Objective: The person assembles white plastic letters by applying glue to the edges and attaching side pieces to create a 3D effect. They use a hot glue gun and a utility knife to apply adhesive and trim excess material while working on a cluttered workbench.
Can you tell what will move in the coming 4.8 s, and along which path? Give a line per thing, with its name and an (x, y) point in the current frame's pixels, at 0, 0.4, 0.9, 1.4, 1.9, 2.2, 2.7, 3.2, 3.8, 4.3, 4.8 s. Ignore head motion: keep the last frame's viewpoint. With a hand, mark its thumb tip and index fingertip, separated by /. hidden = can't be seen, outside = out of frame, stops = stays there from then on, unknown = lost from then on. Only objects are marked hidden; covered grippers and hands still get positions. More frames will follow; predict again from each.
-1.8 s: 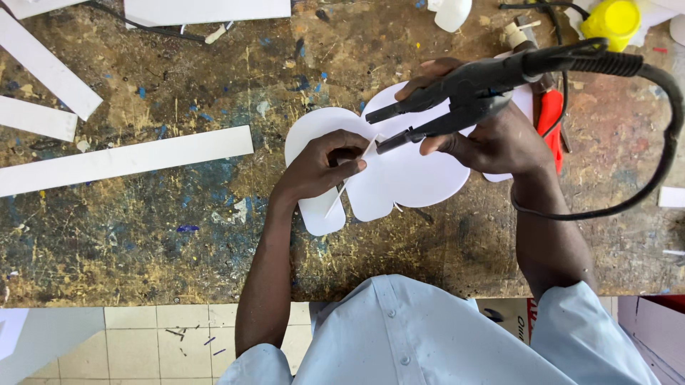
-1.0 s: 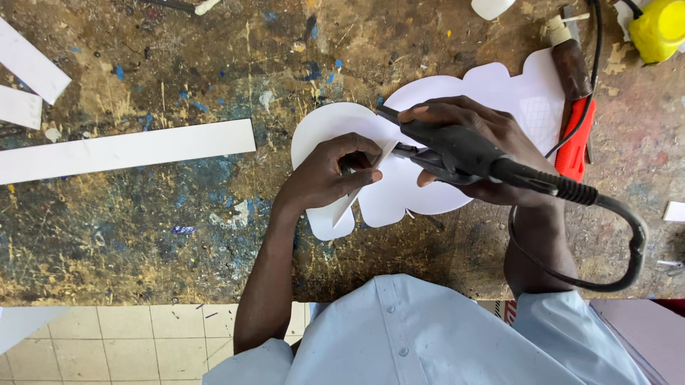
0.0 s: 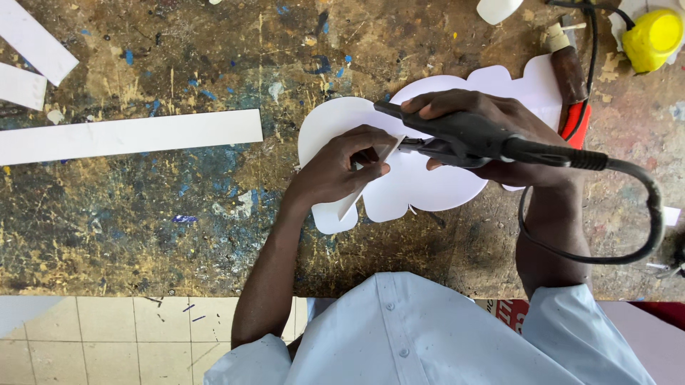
black corded heating tongs (flat iron): (467, 137) (464, 134) (473, 121) (475, 117) (468, 117) (460, 117) (483, 141) (494, 43) (447, 91) stops
short white plastic strip: (370, 178) (380, 170) (381, 167) (378, 171) (386, 166) (386, 163) (378, 184) (382, 184) (393, 190) (401, 191) (405, 190)
left hand: (388, 167)/(396, 144) (385, 163)/(401, 143) (386, 166)/(403, 142) (388, 166)/(404, 143) (388, 166)/(401, 140) (389, 167)/(402, 141) (392, 168)/(393, 148) (396, 167)/(397, 152) (401, 170)/(398, 155) (408, 174)/(397, 153) (409, 177)/(388, 144)
right hand: (438, 163)/(428, 114) (445, 154)/(426, 113) (437, 148)/(426, 105) (434, 150)/(436, 102) (419, 143)/(427, 101) (418, 147)/(422, 103) (492, 171)/(457, 121) (464, 54)/(471, 48) (502, 146)/(501, 141) (426, 158)/(417, 140) (423, 158)/(416, 138)

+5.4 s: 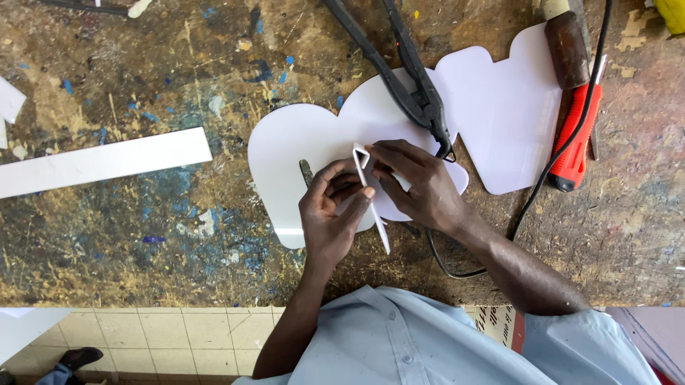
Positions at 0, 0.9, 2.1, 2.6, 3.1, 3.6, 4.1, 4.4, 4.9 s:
small white glue bottle: hidden hidden hidden hidden hidden (447, 153) (422, 160) (418, 163) (415, 172)
left hand: (373, 191)/(351, 158) (371, 190)/(351, 175) (363, 184)/(355, 174) (371, 192)/(362, 177) (367, 192)/(363, 176) (366, 190)/(361, 180) stops
right hand: (377, 169)/(365, 149) (379, 167)/(368, 147) (414, 252)/(396, 253) unknown

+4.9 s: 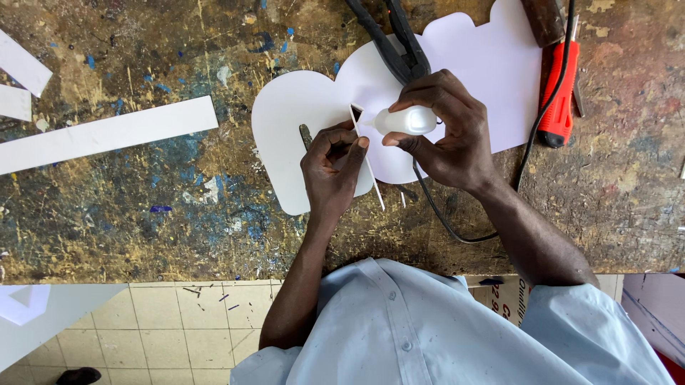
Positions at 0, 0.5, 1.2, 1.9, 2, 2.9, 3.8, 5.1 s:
small white glue bottle: (408, 121) (407, 129) (405, 145) (399, 151) (401, 152) (394, 165) (374, 167) (450, 72)
left hand: (363, 142)/(358, 138) (363, 143)/(356, 135) (359, 141)/(351, 131) (358, 140)/(340, 118) (358, 140)/(339, 118) (356, 142)/(340, 121) (351, 142)/(340, 123) (363, 149)/(352, 130)
right hand: (381, 136)/(395, 108) (384, 149)/(397, 117) (393, 150)/(393, 134) (391, 154)/(386, 144) (392, 154)/(387, 145) (386, 152)/(381, 153) (383, 157)/(366, 161) (434, 82)/(452, 53)

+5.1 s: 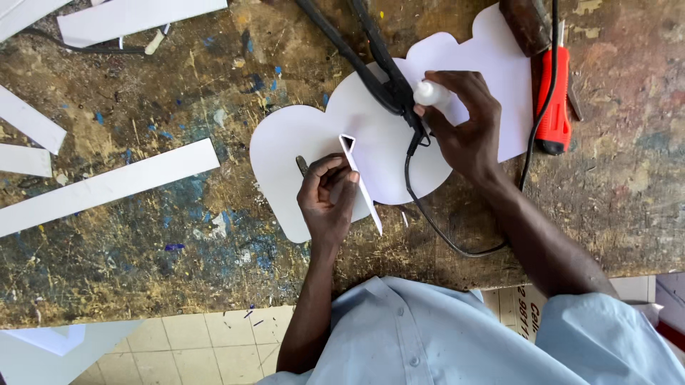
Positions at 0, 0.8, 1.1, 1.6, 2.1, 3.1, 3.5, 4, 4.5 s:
black corded heating tongs (flat iron): (380, 77) (380, 77) (380, 77) (380, 77) (380, 77) (380, 77) (372, 48) (392, 48) (392, 48)
small white glue bottle: (431, 94) (418, 19) (407, 16) stops
red utility knife: (553, 99) (553, 99) (553, 99) (553, 99) (567, 95) (597, 84) (399, 110) (394, 143) (385, 148)
right hand: (415, 106)/(429, 78) (406, 30)/(425, 7) (403, 38)/(418, 6) (470, 57)/(467, 47) (526, 30)/(530, 14) (563, 103)/(576, 68) (392, 144)/(386, 118) (396, 150)/(375, 142) (384, 148)/(376, 142)

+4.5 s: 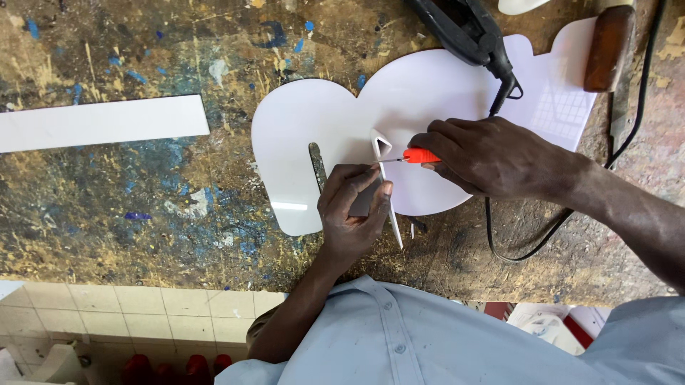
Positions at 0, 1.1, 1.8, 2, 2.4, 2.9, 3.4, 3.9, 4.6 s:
short white plastic strip: (391, 207) (393, 202) (386, 202) (371, 203) (374, 205) (375, 205) stops
red utility knife: (424, 156) (409, 156) (405, 151) (418, 159) (421, 166) (416, 164) (416, 163) (414, 157) (413, 153)
left hand: (388, 184)/(382, 170) (383, 185)/(378, 171) (371, 186)/(360, 160) (349, 181)/(346, 160) (349, 181)/(351, 160) (352, 181)/(355, 164) (359, 176)/(357, 166) stops
right hand: (427, 161)/(418, 149) (433, 157)/(428, 149) (433, 157)/(430, 149) (433, 156)/(436, 155) (426, 165)/(433, 161) (425, 168)/(429, 158) (425, 164)/(429, 155) (427, 158)/(435, 153) (424, 152)/(437, 154)

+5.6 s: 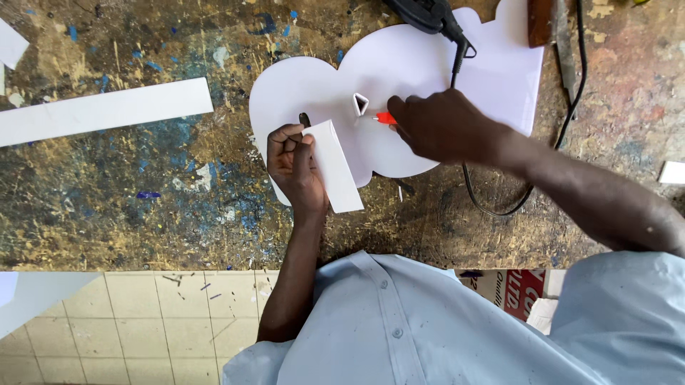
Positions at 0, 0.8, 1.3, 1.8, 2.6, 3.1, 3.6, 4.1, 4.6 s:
short white plastic strip: (334, 167) (331, 163) (324, 157) (277, 69) (276, 44) stops
red utility knife: (387, 118) (400, 120) (396, 131) (554, 69) (635, 111) stops
left hand: (306, 137)/(299, 132) (303, 136)/(294, 129) (294, 133)/(287, 124) (245, 65)/(226, 58) (361, 112)/(365, 86) (361, 105)/(363, 92) (365, 108)/(359, 96) (371, 104)/(372, 85) (363, 105)/(382, 97)
right hand: (406, 126)/(405, 119) (408, 128)/(406, 119) (409, 142)/(407, 129) (539, 76)/(552, 57) (425, 107)/(419, 88) (370, 104)/(365, 99) (367, 105)/(367, 105) (378, 98)/(379, 94) (447, 75)/(455, 72)

